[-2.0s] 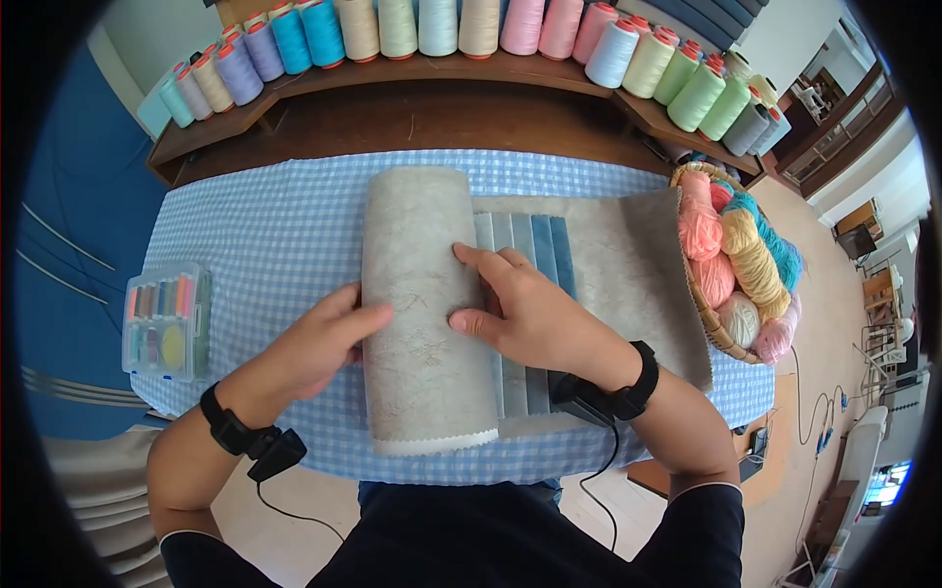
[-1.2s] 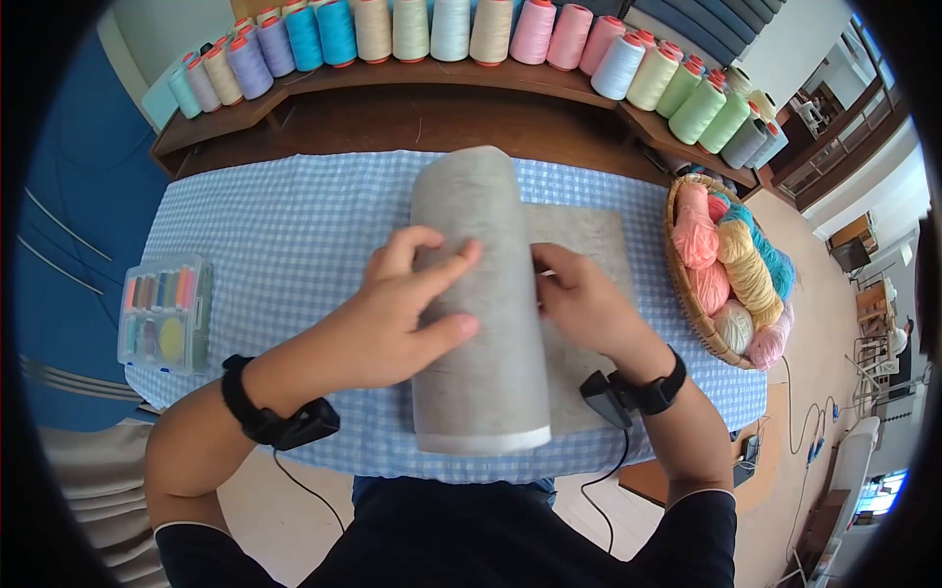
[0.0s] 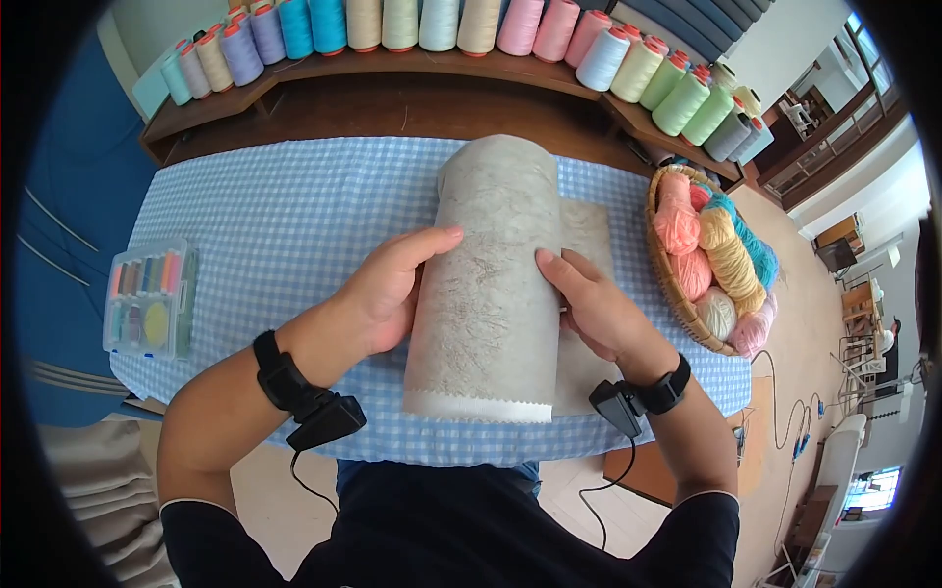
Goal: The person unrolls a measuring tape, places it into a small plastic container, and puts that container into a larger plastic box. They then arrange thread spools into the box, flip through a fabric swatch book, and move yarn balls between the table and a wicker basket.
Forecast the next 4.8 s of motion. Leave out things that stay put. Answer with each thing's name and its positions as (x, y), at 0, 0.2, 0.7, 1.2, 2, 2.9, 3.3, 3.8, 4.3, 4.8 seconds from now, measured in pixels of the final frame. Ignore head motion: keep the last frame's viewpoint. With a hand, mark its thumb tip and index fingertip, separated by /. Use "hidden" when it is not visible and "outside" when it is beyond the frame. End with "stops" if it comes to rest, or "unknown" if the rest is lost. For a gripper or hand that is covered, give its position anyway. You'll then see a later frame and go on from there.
grey fabric swatch book: (490, 282) (486, 266) (521, 228) (519, 256) (477, 257) (173, 167) (182, 183) stops
left hand: (457, 226)/(480, 241) (446, 200)/(498, 224) (515, 204)/(501, 162) (457, 159)/(503, 159) (302, 175)/(445, 155) (150, 159)/(164, 155) (143, 179)/(146, 180) (181, 354)/(148, 298) (102, 341)/(111, 337) (118, 339)/(113, 328)
right hand: (541, 246)/(523, 272) (558, 234)/(524, 235) (518, 283)/(503, 194) (616, 266)/(528, 231) (561, 252)/(470, 237) (485, 244)/(461, 220) (459, 283)/(447, 257) (403, 314)/(401, 291) (783, 353)/(767, 330) (736, 362)/(750, 349)

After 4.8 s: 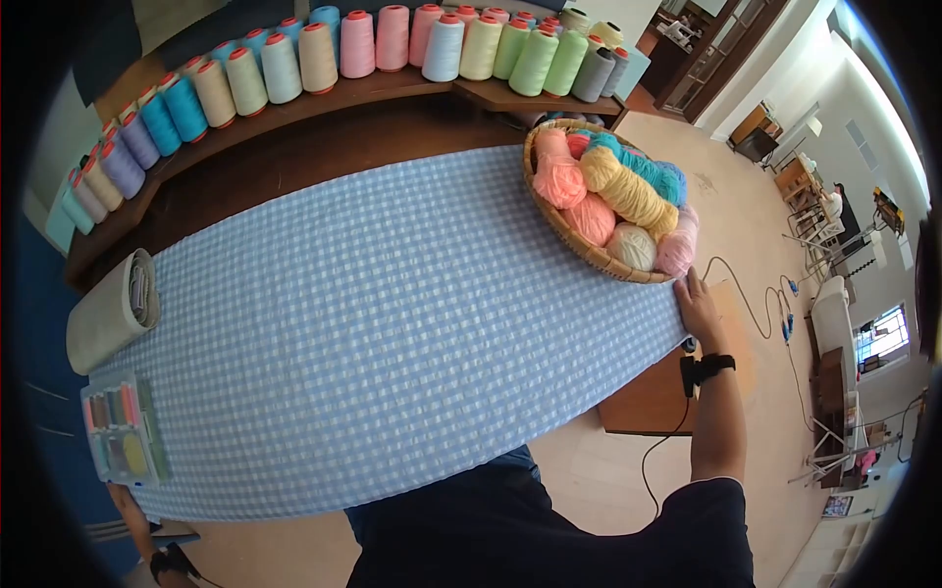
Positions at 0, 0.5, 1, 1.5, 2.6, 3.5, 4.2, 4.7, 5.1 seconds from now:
grey fabric swatch book: (112, 312) (112, 312) (112, 312) (112, 312) (112, 312) (112, 312) (111, 312) (116, 284) (321, 214)
right hand: (679, 283)/(690, 264) (721, 262)/(728, 254) (388, 200)/(379, 205) (377, 220)/(365, 229) (378, 222)/(363, 231) (378, 223)/(366, 233) (376, 226)/(365, 233) (371, 225)/(361, 236) (341, 186)/(314, 217)

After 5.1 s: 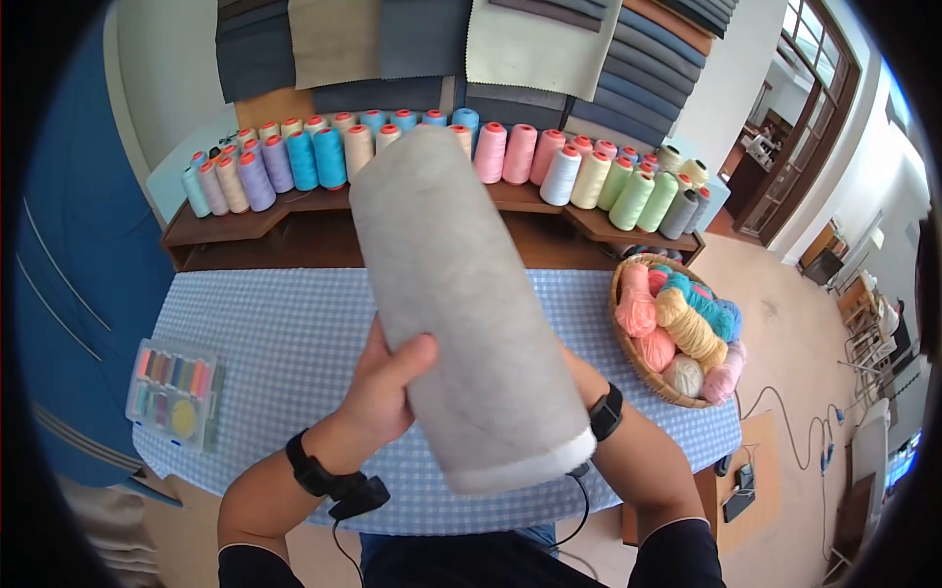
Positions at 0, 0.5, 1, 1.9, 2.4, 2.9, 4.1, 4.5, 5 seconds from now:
grey fabric swatch book: (468, 312) (451, 326) (472, 319) (521, 348) (525, 383) (580, 358) (587, 250) (589, 273) (411, 277)
left hand: (426, 334)/(440, 293) (415, 332)/(445, 286) (367, 310)/(444, 314) (387, 339)/(430, 321) (576, 501)/(596, 437) (451, 357)/(463, 343) (454, 337)/(428, 312) (406, 284)/(407, 278) (174, 283)/(189, 281)
right hand: (491, 298)/(455, 308) (505, 305)/(491, 292) (606, 160)/(549, 171) (639, 129)/(607, 128) (594, 420)/(588, 381) (728, 269)/(669, 202) (779, 152)/(733, 92) (792, 201)/(770, 150) (684, 109)/(670, 90)

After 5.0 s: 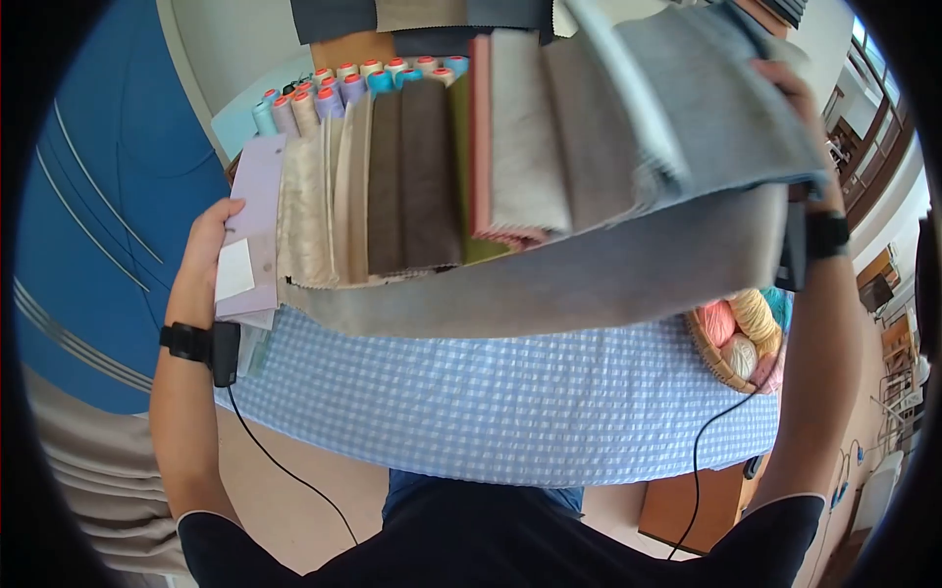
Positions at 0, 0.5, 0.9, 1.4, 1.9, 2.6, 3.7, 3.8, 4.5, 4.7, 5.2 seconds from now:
grey fabric swatch book: (500, 198) (466, 238) (466, 239) (503, 254) (516, 255) (520, 251) (503, 248) stops
left hand: (242, 200)/(257, 201) (268, 216)/(286, 217) (353, 162)/(371, 163) (504, 310)/(516, 247) (421, 306)/(462, 299) (376, 324)/(411, 299) (497, 376)/(517, 352) (501, 375)/(520, 351) (291, 288)/(290, 267) (402, 305)/(407, 273) (387, 310)/(376, 267)
right hand: (763, 81)/(751, 63) (630, 177)/(638, 167) (556, 276)/(553, 258) (550, 323)/(550, 288) (569, 320)/(567, 295) (625, 266)/(629, 255) (595, 529)/(614, 520) (561, 509)/(562, 492) (491, 364)/(492, 337) (495, 339)/(494, 318) (496, 306)/(500, 312)

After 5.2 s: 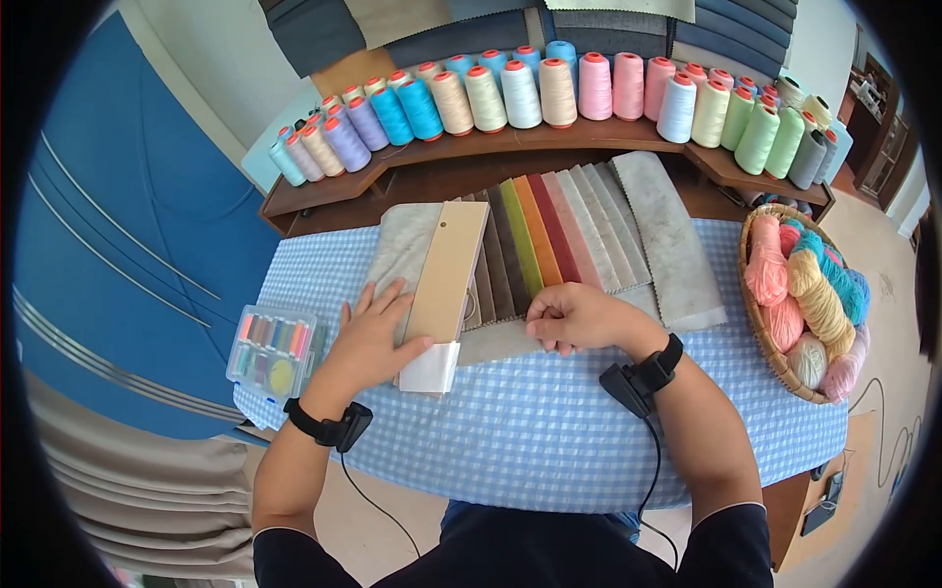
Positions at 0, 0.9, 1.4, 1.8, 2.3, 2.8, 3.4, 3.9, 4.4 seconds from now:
clear plastic box with blue latches: (275, 353) (278, 354) (310, 266) (589, 343) (594, 372) (597, 370) (597, 371) (590, 381) (596, 369)
clear plastic divided tray: (272, 351) (275, 351) (310, 263) (589, 341) (592, 372) stops
bunch of small colored thread spools: (275, 334) (275, 333) (289, 228) (583, 304) (588, 340) stops
round yellow case: (281, 376) (285, 377) (329, 264) (647, 366) (649, 392) stops
left hand: (420, 342)/(405, 298) (238, 342)/(241, 355) (237, 314)/(270, 306) (484, 351)/(503, 334) (515, 407)/(514, 375) (536, 454)/(544, 437) (518, 467)/(534, 454) (493, 419)/(501, 356) (501, 250)/(494, 220)
right hand: (532, 330)/(538, 334) (531, 327)/(537, 332) (531, 320)/(534, 320) (663, 426)/(637, 432) (676, 413)/(640, 440) (660, 443)/(638, 451) (680, 443)/(710, 388) (693, 437)/(728, 361) (683, 383)/(679, 361)

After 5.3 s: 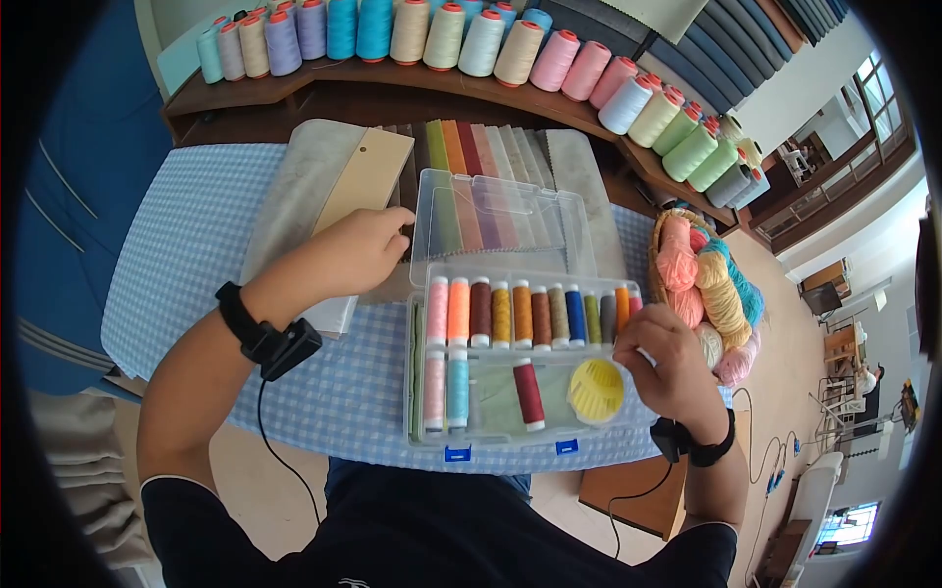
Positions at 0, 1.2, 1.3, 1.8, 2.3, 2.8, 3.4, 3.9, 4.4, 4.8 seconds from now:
grey fabric swatch book: (427, 206) (386, 187) (400, 205) stops
clear plastic divided tray: (527, 356) (285, 277) (272, 261) (345, 193) (321, 181) (231, 303) (255, 286) (259, 264) (242, 268) (264, 250)
bunch of small colored thread spools: (530, 315) (285, 246) (274, 231) (329, 229) (333, 235) (345, 221) stops
round yellow case: (596, 390) (350, 302) (332, 284) (380, 195) (381, 182) stops
small translucent plastic container: hidden hidden hidden hidden hidden (531, 330) (525, 338) (523, 355) (303, 375) (318, 361)
left hand: (401, 244)/(406, 238) (173, 236)/(178, 194) (184, 230)/(191, 184) (280, 169)/(292, 154) (249, 148)/(259, 130) (166, 268)/(184, 225) (195, 244)/(201, 204) (302, 343)/(318, 286) (263, 353)/(265, 310) (223, 319)/(225, 307)
right hand: (626, 355)/(628, 352) (374, 265)/(375, 264) (360, 256)/(360, 257) (358, 223)/(350, 234) (408, 179)/(383, 206) (305, 380)/(304, 360) (552, 377)/(546, 331) (547, 391)/(544, 330) (342, 417)/(331, 348) (357, 386)/(349, 335)

